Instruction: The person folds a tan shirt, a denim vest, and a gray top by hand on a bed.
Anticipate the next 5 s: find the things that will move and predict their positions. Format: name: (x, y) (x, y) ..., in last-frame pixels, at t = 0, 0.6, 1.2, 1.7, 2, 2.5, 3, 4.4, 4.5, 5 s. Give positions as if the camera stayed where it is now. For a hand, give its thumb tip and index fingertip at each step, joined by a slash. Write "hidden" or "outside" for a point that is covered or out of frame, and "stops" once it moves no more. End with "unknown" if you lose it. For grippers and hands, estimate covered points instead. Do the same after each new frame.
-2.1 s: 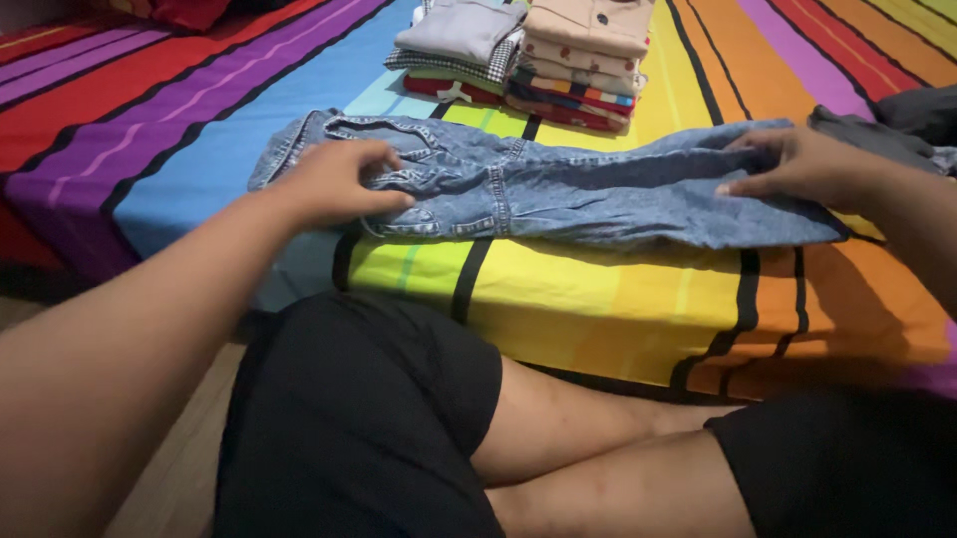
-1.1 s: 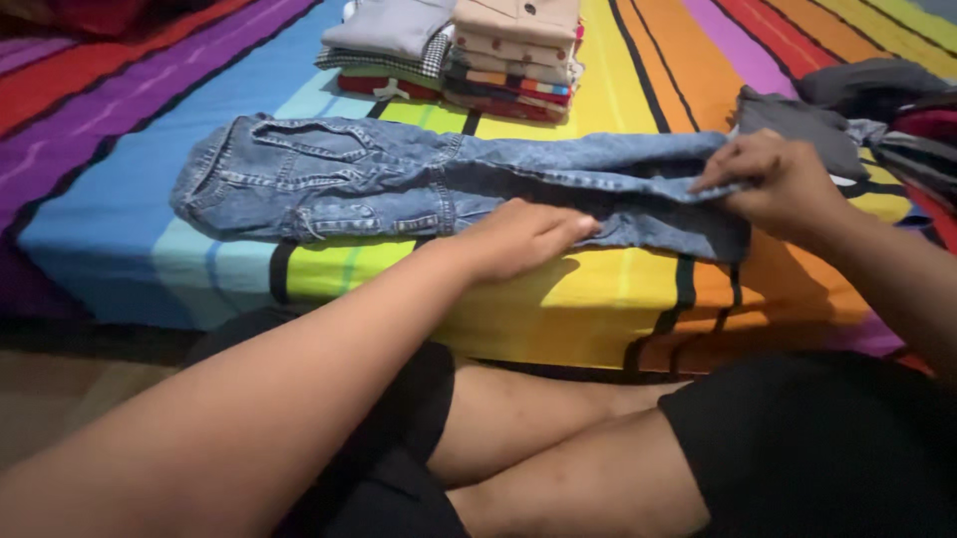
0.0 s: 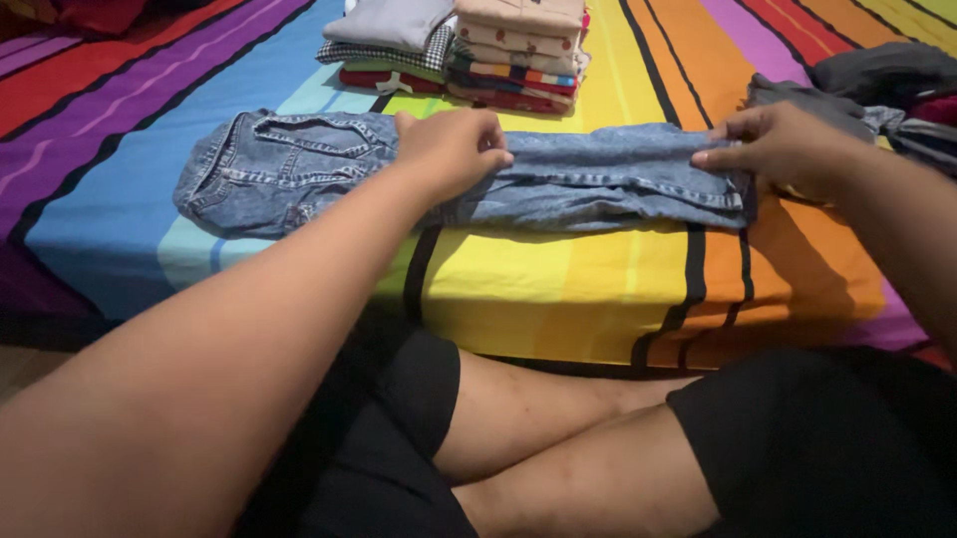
left hand: (509, 168)/(497, 161) (508, 181)/(490, 174) (507, 172)/(490, 171) (524, 197)/(489, 167) (502, 190)/(486, 162) (488, 185)/(484, 163) (488, 186)/(481, 167) (489, 189)/(479, 166) stops
right hand: (697, 170)/(704, 175) (738, 240)/(720, 198) (729, 204)/(713, 197) (714, 154)/(711, 170) (733, 193)/(729, 218) (743, 168)/(729, 186) (739, 214)/(747, 220) (582, 267)/(595, 214) (610, 260)/(621, 213) (692, 237)/(696, 225)

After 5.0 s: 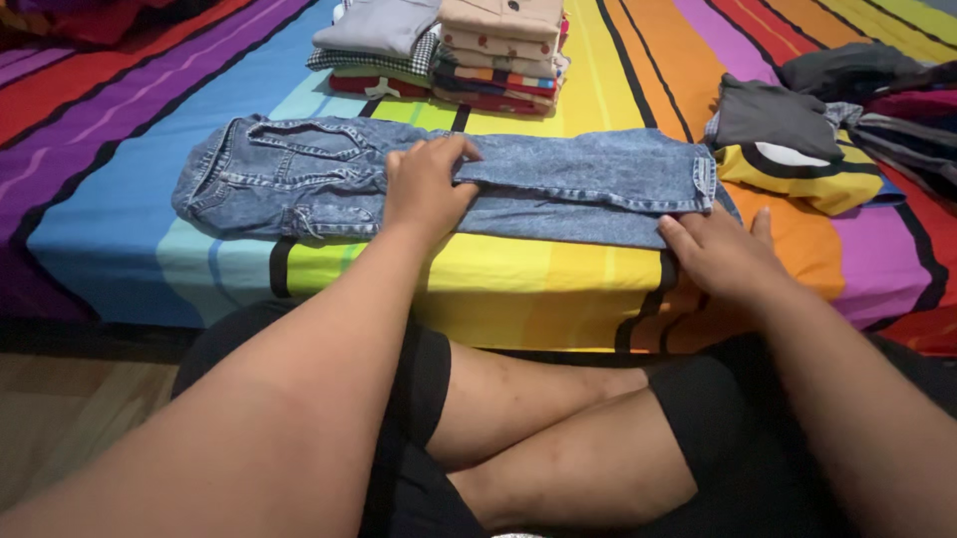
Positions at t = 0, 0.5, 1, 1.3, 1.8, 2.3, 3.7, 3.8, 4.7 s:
left hand: (476, 188)/(473, 161) (481, 190)/(495, 184) (484, 170)/(480, 160) (486, 180)/(491, 164) (479, 175)/(474, 146) (463, 162)/(456, 160) (463, 165)/(458, 168) (465, 166)/(461, 168) (493, 170)/(485, 169)
right hand: (670, 225)/(675, 215) (692, 205)/(708, 220) (610, 120)/(609, 101) (580, 124)/(579, 112) (607, 72)/(633, 57) (691, 170)/(685, 163) (654, 200)/(656, 154) (650, 268)/(636, 180) (688, 90)/(673, 97)

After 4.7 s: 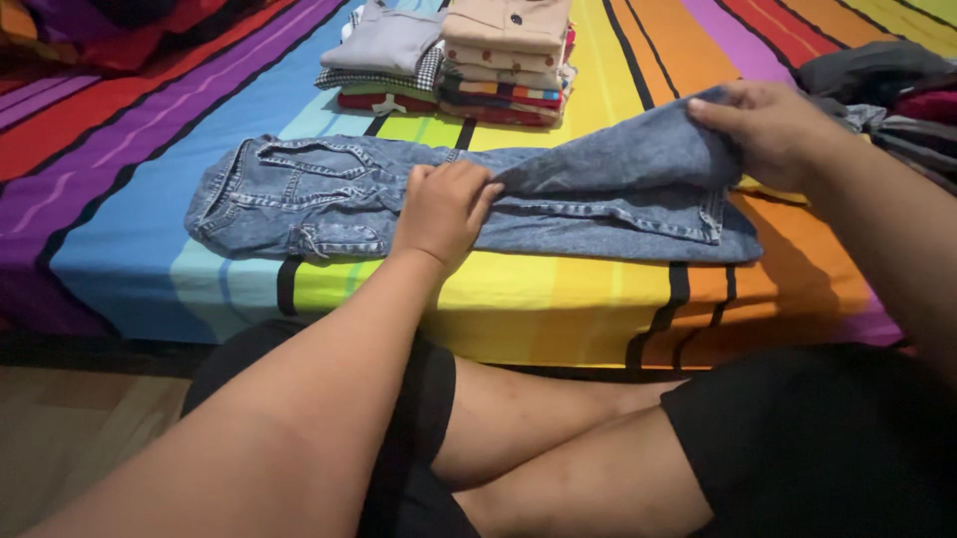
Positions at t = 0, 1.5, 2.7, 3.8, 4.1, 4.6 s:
left hand: (498, 189)/(490, 188) (401, 119)/(403, 103) (265, 125)/(272, 125) (262, 162)/(289, 146) (264, 166)/(278, 157) (510, 187)/(515, 161)
right hand: (698, 103)/(683, 110) (657, 157)/(689, 112) (527, 196)/(525, 165) (522, 196)/(521, 164) (521, 197)/(521, 165) (529, 197)/(529, 166)

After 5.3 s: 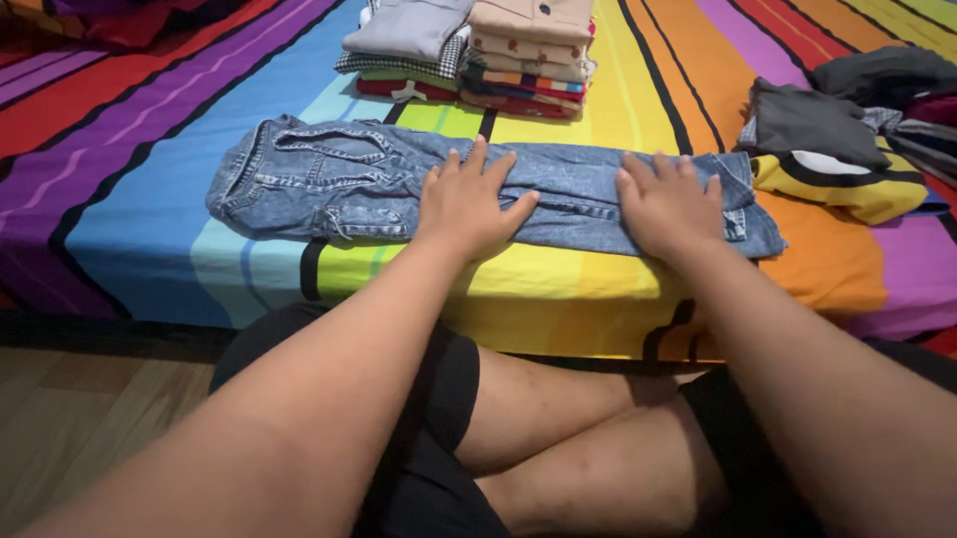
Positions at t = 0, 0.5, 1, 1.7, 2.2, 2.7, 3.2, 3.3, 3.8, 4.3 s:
left hand: (532, 199)/(509, 153) (534, 197)/(508, 152) (526, 188)/(507, 150) (519, 188)/(509, 149) (423, 163)/(423, 123) (295, 145)/(304, 110) (307, 114)/(283, 75) (387, 127)/(368, 78) (576, 214)/(566, 166) (575, 208)/(567, 162)
right hand: (623, 177)/(628, 154) (684, 183)/(704, 164) (554, 177)/(578, 139) (604, 180)/(616, 157) (604, 178)/(614, 154) (605, 179)/(614, 155) (605, 179)/(615, 156) (606, 180)/(616, 157) (612, 182)/(624, 157) (757, 170)/(771, 194)

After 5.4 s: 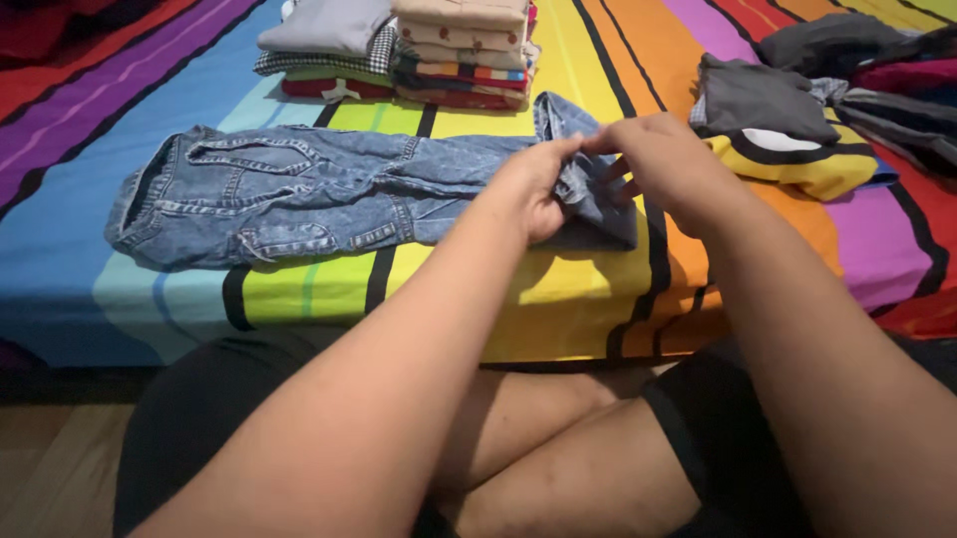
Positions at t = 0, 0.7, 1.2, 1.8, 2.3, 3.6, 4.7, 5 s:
blue denim vest: (396, 191) (392, 191) (384, 195) (388, 193) (378, 189) (448, 194) (462, 207) (421, 204)
left hand: (575, 120)/(603, 136) (575, 139)/(545, 101) (550, 226)/(539, 168) (536, 237)/(538, 210) (541, 239)/(530, 222) (645, 246)/(642, 147) (656, 67)/(599, 12) (508, 52)/(486, 42)
right hand: (609, 132)/(582, 150) (547, 175)/(562, 140) (545, 175)/(556, 150) (526, 162)/(530, 143) (506, 143)/(520, 122) (645, 147)/(659, 159) (450, 236)/(499, 191) (454, 273)/(481, 200)

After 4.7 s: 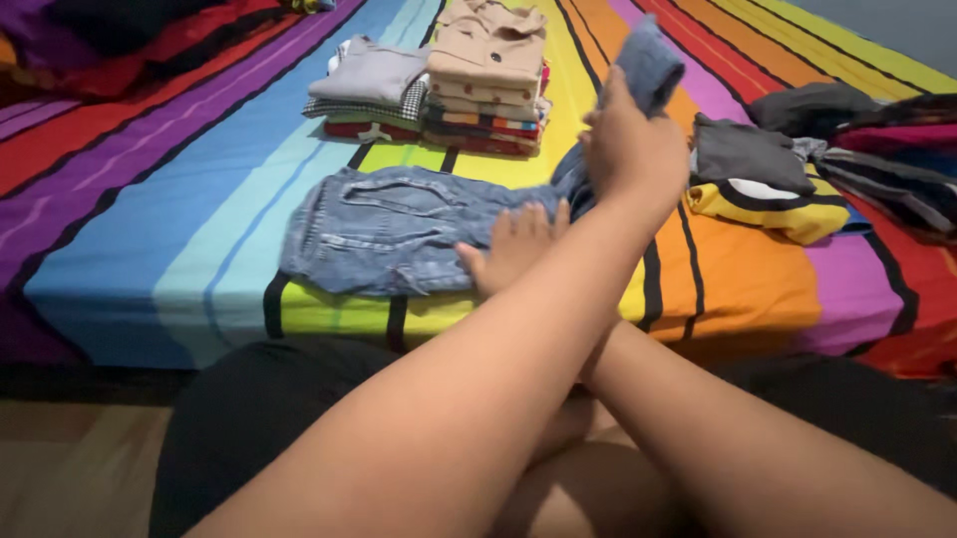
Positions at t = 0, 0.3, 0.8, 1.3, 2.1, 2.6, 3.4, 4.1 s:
blue denim vest: (478, 227) (445, 221) (421, 212) (408, 226) (413, 227) (419, 232) stops
left hand: (654, 112)/(605, 66) (526, 96)/(507, 87) (362, 154)/(375, 160) (351, 195)/(372, 190) (430, 179)/(411, 152) (441, 202)/(421, 163) (427, 209)/(424, 175) (401, 196)/(382, 164)
right hand: (466, 253)/(512, 216) (469, 286)/(496, 222) (506, 268)/(530, 193) (521, 285)/(480, 230) (492, 131)/(491, 127) (523, 141)/(516, 168) (424, 207)/(446, 183) (473, 209)/(482, 180)

